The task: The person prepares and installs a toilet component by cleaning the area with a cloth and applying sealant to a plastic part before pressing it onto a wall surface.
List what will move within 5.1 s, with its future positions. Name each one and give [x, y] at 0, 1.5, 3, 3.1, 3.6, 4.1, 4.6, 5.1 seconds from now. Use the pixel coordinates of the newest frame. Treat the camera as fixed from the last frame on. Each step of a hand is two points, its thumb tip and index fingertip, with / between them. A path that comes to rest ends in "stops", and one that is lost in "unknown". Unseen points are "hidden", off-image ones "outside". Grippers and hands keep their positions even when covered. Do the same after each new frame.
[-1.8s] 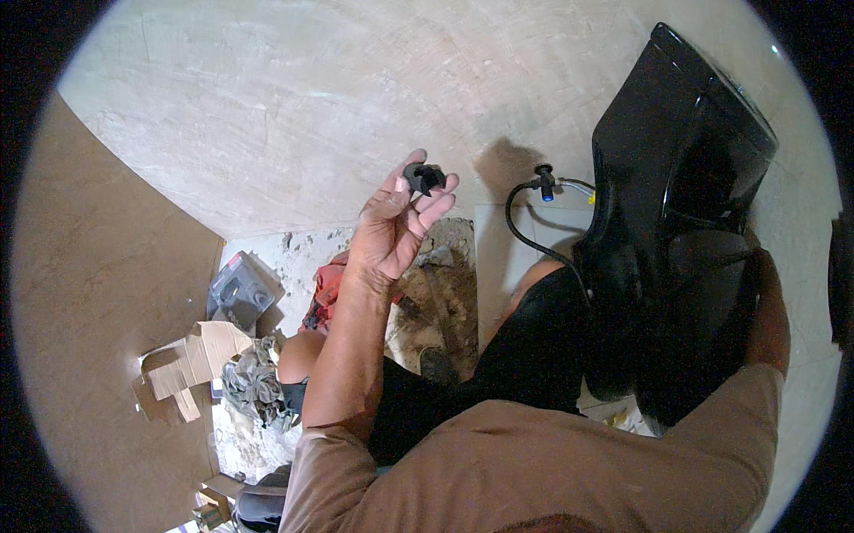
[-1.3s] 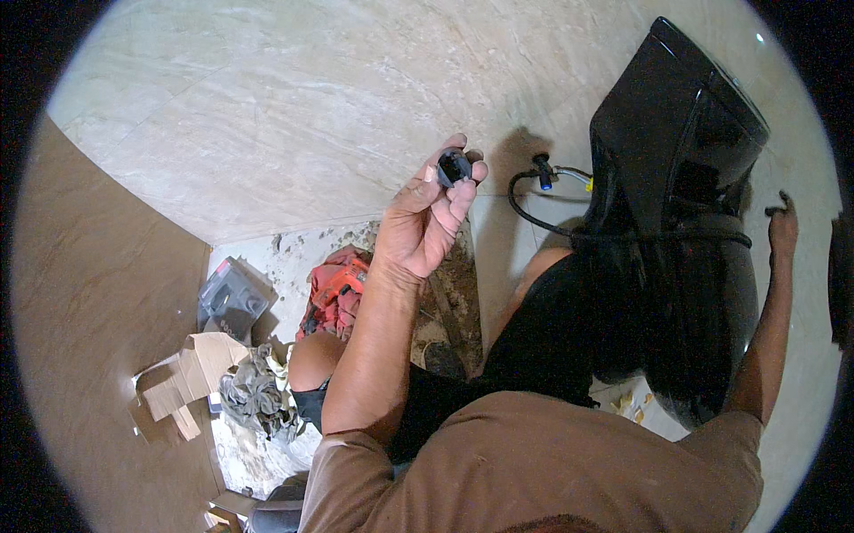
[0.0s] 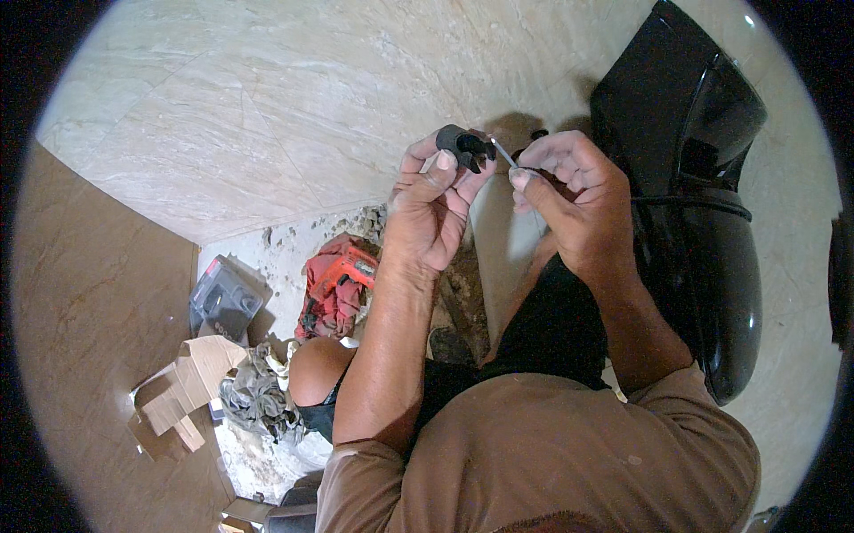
black plastic sprayer holder: [464, 147] [560, 86] outside outside outside outside stops
metal screw: [504, 153] [574, 92] outside outside outside outside outside hidden
left hand: [444, 156]/[445, 137] [552, 82]/[551, 71] outside outside outside outside outside outside
right hand: [525, 178]/[524, 159] [582, 107]/[587, 97] outside outside outside outside outside outside

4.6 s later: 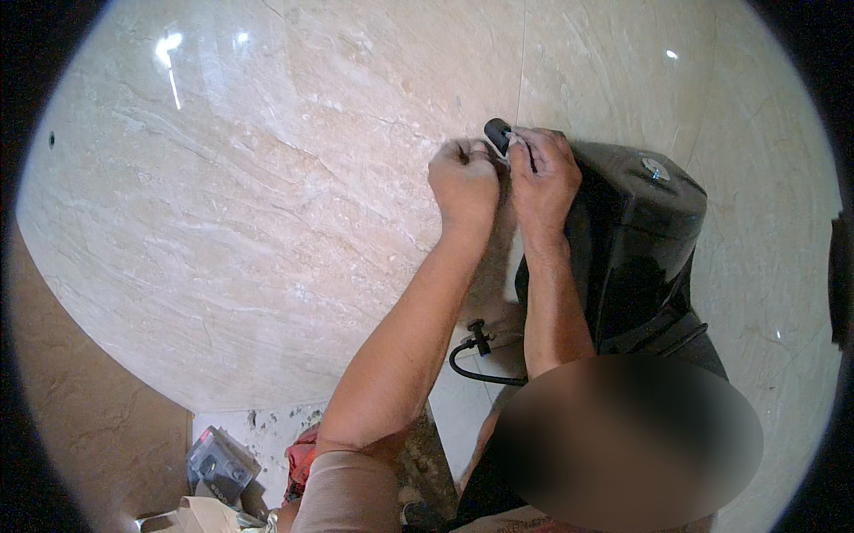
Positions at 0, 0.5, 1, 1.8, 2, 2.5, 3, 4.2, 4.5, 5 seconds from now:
black plastic sprayer holder: [499, 135] [493, 138] [493, 134] [490, 131] [494, 131] [494, 132] [489, 130] [484, 125] stops
metal screw: [508, 136] hidden hidden hidden hidden hidden hidden [485, 124] [480, 123] hidden
left hand: [480, 147]/[483, 139] [485, 148]/[498, 119] [481, 143]/[494, 116] [478, 139]/[490, 113] [479, 139]/[494, 112] [475, 143]/[492, 115] [473, 138]/[493, 114] [471, 134]/[488, 107] stops
right hand: [517, 142]/[519, 133] [514, 140]/[516, 131] [510, 141]/[515, 130] [514, 138]/[518, 123] [516, 139]/[521, 125] [509, 129]/[514, 130] [505, 140]/[511, 132] [535, 166]/[558, 149] [528, 161]/[548, 146] [525, 154]/[536, 131]

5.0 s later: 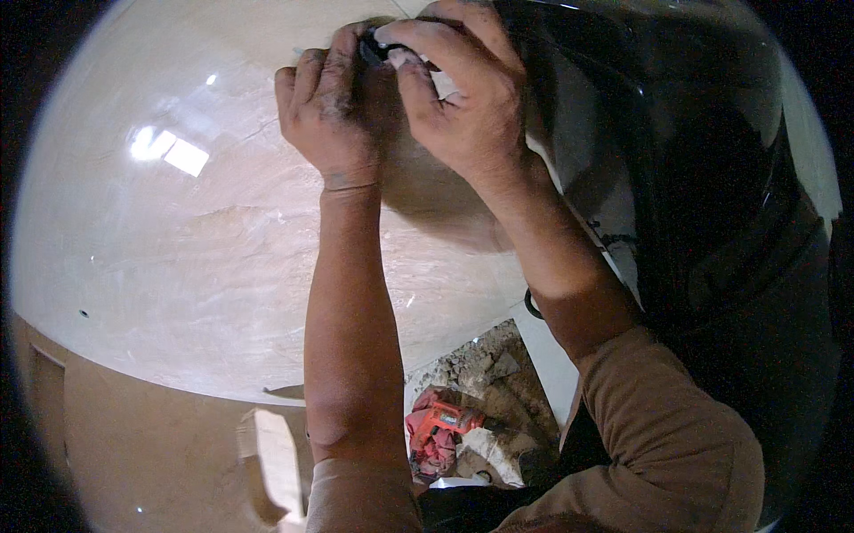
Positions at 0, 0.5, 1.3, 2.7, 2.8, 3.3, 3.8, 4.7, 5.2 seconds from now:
right hand: [420, 54]/[398, 21] [407, 46]/[384, 31] [433, 79]/[430, 63] [417, 61]/[404, 48] [418, 64]/[403, 51] [423, 70]/[392, 50] [413, 60]/[396, 43] [412, 57]/[410, 53] [406, 61]/[409, 52]

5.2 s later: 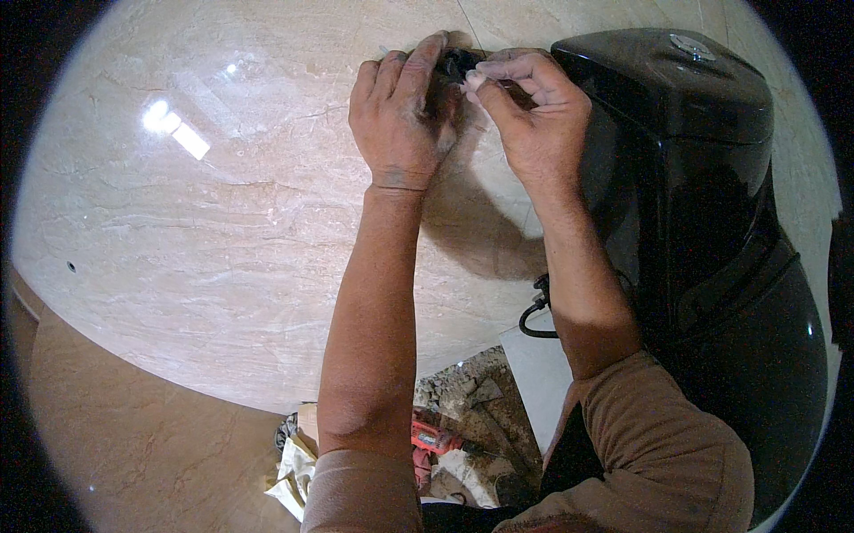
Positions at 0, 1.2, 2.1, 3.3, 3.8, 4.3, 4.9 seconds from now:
black plastic sprayer holder: [458, 64] [461, 67] [472, 59] [458, 83] hidden hidden [520, 102]
metal screw: [470, 72] [476, 73] hidden hidden hidden hidden [518, 111]
hatchet with wooden handle: [495, 414] [495, 414] [495, 414] [495, 414] [495, 414] [495, 414] [475, 461]
left hand: [449, 85]/[441, 44] [461, 85]/[459, 42] [470, 89]/[467, 55] [484, 71]/[473, 46] unknown
right hand: [478, 83]/[484, 76] [483, 83]/[486, 75] [482, 83]/[484, 77] [524, 148]/[528, 127] [543, 393]/[536, 388] [485, 428]/[487, 421] [467, 462]/[467, 451]

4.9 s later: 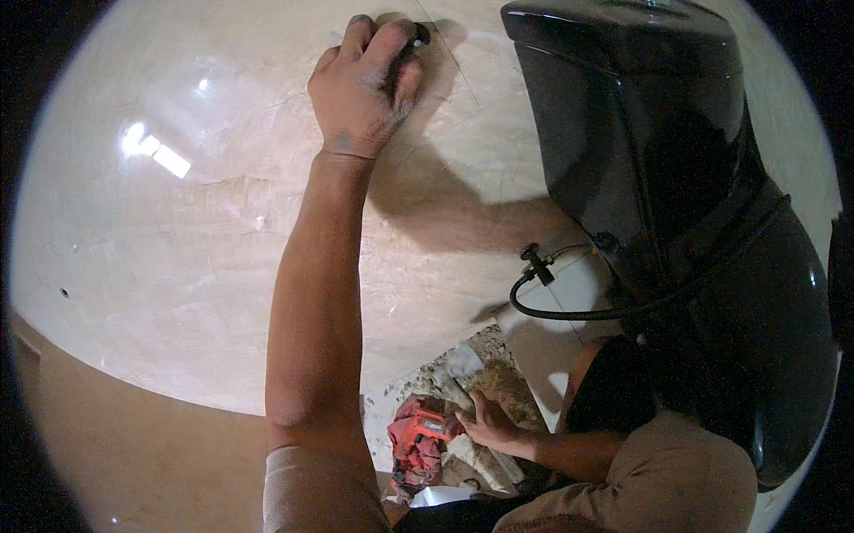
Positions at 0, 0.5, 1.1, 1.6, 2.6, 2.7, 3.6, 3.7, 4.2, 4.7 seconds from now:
black plastic sprayer holder: [418, 36] [419, 36] [417, 30] [420, 29] [421, 33] [418, 34] [432, 265] [431, 305] [438, 370] [421, 400]
metal screw: [418, 43] hidden hidden hidden hidden hidden [412, 276] hidden hidden hidden
hatchet with wooden handle: [470, 406] [498, 148] [465, 113] [480, 110] [477, 115] [471, 113] [507, 376] [510, 380] [534, 354] [541, 338]
left hand: [426, 58]/[410, 31] [422, 59]/[410, 28] [421, 52]/[406, 30] [418, 53]/[410, 29] [430, 61]/[417, 33] [430, 59]/[418, 33] [425, 268]/[422, 270] [420, 303]/[423, 305] [425, 373]/[434, 362] [410, 405]/[411, 388]
right hand: [466, 416]/[464, 403] [475, 179]/[491, 148] [449, 132]/[459, 107] [454, 130]/[469, 108] [451, 133]/[459, 113] [456, 132]/[468, 100] [490, 368]/[491, 373] [495, 363]/[498, 367] [519, 348]/[538, 333] [532, 339]/[557, 320]

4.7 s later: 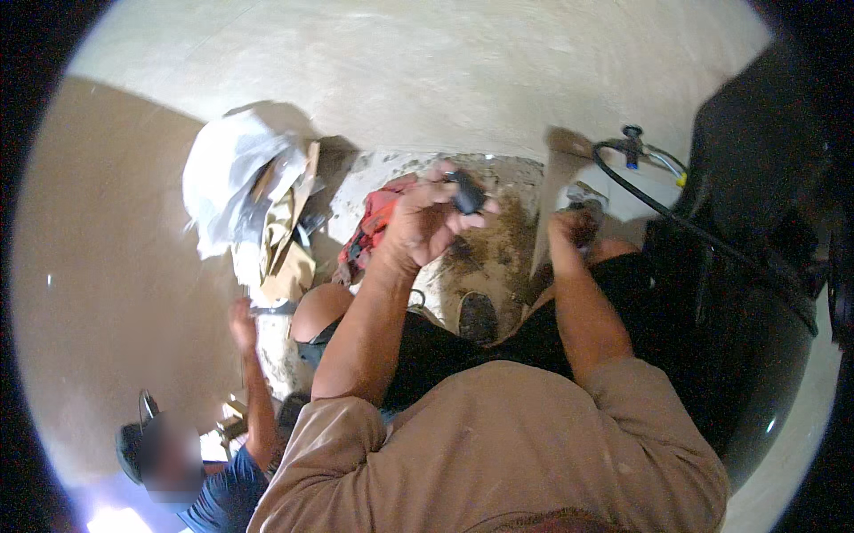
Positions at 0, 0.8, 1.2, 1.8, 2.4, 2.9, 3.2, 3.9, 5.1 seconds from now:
black plastic sprayer holder: [464, 192] [526, 240] [514, 207] [519, 210] [514, 216] [510, 208] [495, 214] [477, 200] [477, 204]
metal screw: hidden hidden hidden [498, 211] [494, 214] [507, 211] [515, 209] [532, 205] [543, 208]
hatchet with wooden handle: [571, 221] [520, 284] stops
left hand: [451, 190]/[460, 173] [511, 251]/[505, 229] [508, 226]/[499, 211] [504, 228]/[503, 199] [496, 226]/[496, 204] [485, 205]/[488, 188] [465, 202]/[479, 198] [449, 191]/[473, 193] [456, 194]/[477, 186]
right hand: [558, 216]/[588, 219] [544, 218]/[548, 206] [550, 200]/[546, 200] [546, 187]/[502, 205] [533, 196]/[501, 214] [493, 215]/[507, 190] [477, 228]/[491, 197] [537, 209]/[533, 193] [543, 215]/[539, 201]

